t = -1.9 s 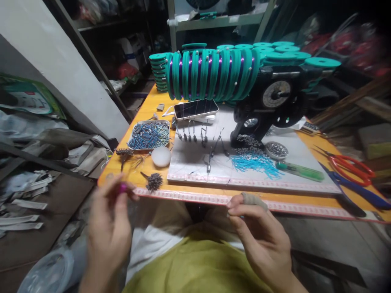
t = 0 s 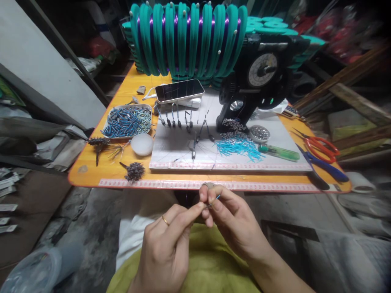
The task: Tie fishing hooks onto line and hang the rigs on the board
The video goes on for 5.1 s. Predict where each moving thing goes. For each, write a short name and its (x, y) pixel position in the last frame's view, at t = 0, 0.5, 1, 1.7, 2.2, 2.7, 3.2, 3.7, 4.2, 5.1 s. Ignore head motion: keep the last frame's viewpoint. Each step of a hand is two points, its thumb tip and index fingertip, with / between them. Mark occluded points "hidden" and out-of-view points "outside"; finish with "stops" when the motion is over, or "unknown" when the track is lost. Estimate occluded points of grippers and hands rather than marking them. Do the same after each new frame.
pink-handled hook tool: hidden hidden hidden (77, 191) (104, 166) stops
fishing line rig with blue sleeve: (213, 202) (213, 201) (210, 201) (218, 196) (214, 198) (209, 204) (205, 204) (207, 202) (211, 202) (229, 200)
left hand: (188, 222)/(205, 207) (185, 221)/(204, 207) (185, 223)/(204, 206) (94, 178)/(92, 173) (111, 160)/(113, 153) (171, 161)/(171, 157) (172, 155)/(173, 158) (176, 159)/(179, 161) (176, 161)/(180, 159) (210, 208)/(214, 207)
right hand: (209, 202)/(205, 205) (208, 202)/(203, 204) (207, 202)/(203, 207) (210, 201)/(209, 202) (205, 204)/(205, 203) (201, 206)/(201, 209) (199, 201)/(198, 210) (200, 201)/(198, 211) (204, 201)/(203, 208) (230, 197)/(222, 198)

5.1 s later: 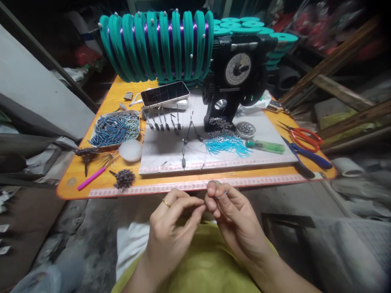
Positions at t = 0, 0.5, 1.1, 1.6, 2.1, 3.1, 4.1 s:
fishing line rig with blue sleeve: (217, 198) (212, 198) (211, 199) (209, 199) (204, 198) (206, 198) (198, 205)
left hand: (200, 208)/(203, 207) (205, 203)/(205, 203) (205, 206)/(205, 204) (202, 205)/(203, 204) (200, 205)/(200, 202) (192, 206)/(192, 209) (192, 207)/(194, 213)
right hand: (216, 196)/(211, 197) (208, 198)/(205, 200) (206, 200)/(203, 203) (203, 203)/(202, 205) (200, 203)/(199, 207) (202, 201)/(198, 203) (200, 207)/(196, 208)

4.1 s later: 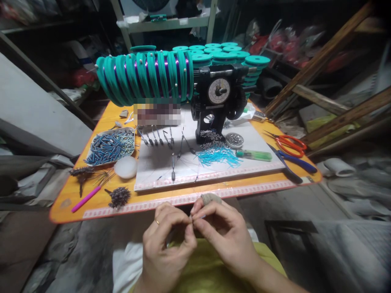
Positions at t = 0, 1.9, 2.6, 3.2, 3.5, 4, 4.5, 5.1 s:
fishing line rig with blue sleeve: (193, 220) hidden hidden (195, 209) (192, 213) (193, 217) (190, 218) hidden
left hand: (187, 222)/(189, 229) (148, 120)/(145, 111) (118, 148)/(126, 144) (192, 218)/(188, 208) (188, 218)/(189, 220) (185, 222)/(189, 219) (189, 223)/(189, 216) (182, 222)/(187, 217)

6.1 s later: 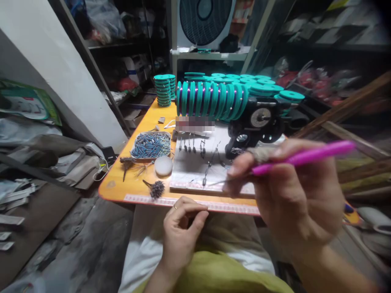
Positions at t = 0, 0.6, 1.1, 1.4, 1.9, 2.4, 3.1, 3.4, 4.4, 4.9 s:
pink-handled hook tool: (293, 158) (275, 213) (274, 219) (265, 228) (157, 168) (118, 193) (130, 189) stops
fishing line rig with blue sleeve: (208, 210) (215, 215) (214, 215) (214, 214) hidden hidden (208, 207) (216, 214) (227, 216) (230, 218)
left hand: (208, 210)/(207, 211) (214, 214)/(212, 215) (213, 214)/(212, 215) (212, 214)/(210, 215) (213, 218)/(218, 220) (208, 221)/(218, 219) (202, 210)/(192, 194) (211, 213)/(201, 198) (222, 223)/(225, 210) (222, 220)/(230, 221)
right hand: (262, 176)/(261, 162) (251, 216)/(256, 209) (243, 221)/(250, 211) (235, 228)/(241, 214) (154, 178)/(147, 174) (126, 181)/(129, 184) (214, 219)/(207, 203) (220, 217)/(215, 214) (233, 218)/(227, 218) (276, 163)/(269, 159)

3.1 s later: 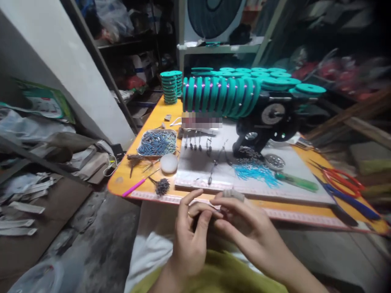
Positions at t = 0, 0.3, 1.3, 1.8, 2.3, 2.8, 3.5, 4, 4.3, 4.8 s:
fishing line rig with blue sleeve: (213, 207) (221, 214) (233, 217) (236, 218) (229, 216) (229, 217) (233, 221) (236, 226) (226, 217) (220, 205)
small metal swivel: hidden hidden hidden hidden (278, 156) (258, 198) (239, 219) (241, 225) (251, 216) hidden
left hand: (207, 209)/(197, 192) (216, 213)/(206, 197) (228, 223)/(231, 211) (227, 220)/(236, 222) (223, 220)/(229, 220) (223, 220)/(228, 219) (225, 223)/(231, 223) (229, 227)/(237, 223) (221, 221)/(228, 222) (211, 207)/(218, 204)
right hand: (219, 219)/(212, 202) (226, 217)/(220, 214) (239, 219)/(233, 218) (288, 163)/(280, 158) (286, 158)/(279, 157) (267, 200)/(260, 195) (243, 225)/(239, 220) (245, 228)/(242, 224) (254, 221)/(250, 222) (247, 216)/(240, 199)

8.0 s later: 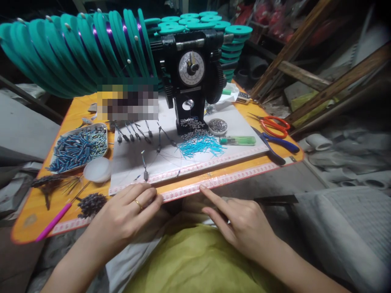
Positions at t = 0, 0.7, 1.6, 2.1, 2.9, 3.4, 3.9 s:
fishing line rig with blue sleeve: (166, 198) (164, 211) (159, 213) (153, 213) (150, 211) (155, 217) (164, 213)
left hand: (151, 207)/(160, 200) (155, 213)/(160, 208) (158, 216)/(152, 201) (153, 221)/(145, 203) (151, 219)/(149, 205) (158, 220)/(159, 224) (162, 219)/(161, 226)
right hand: (208, 210)/(202, 186) (174, 216)/(162, 201) (168, 220)/(158, 214) (162, 218)/(154, 213) (164, 215)/(147, 213) (168, 219)/(153, 214) (236, 193)/(224, 188)

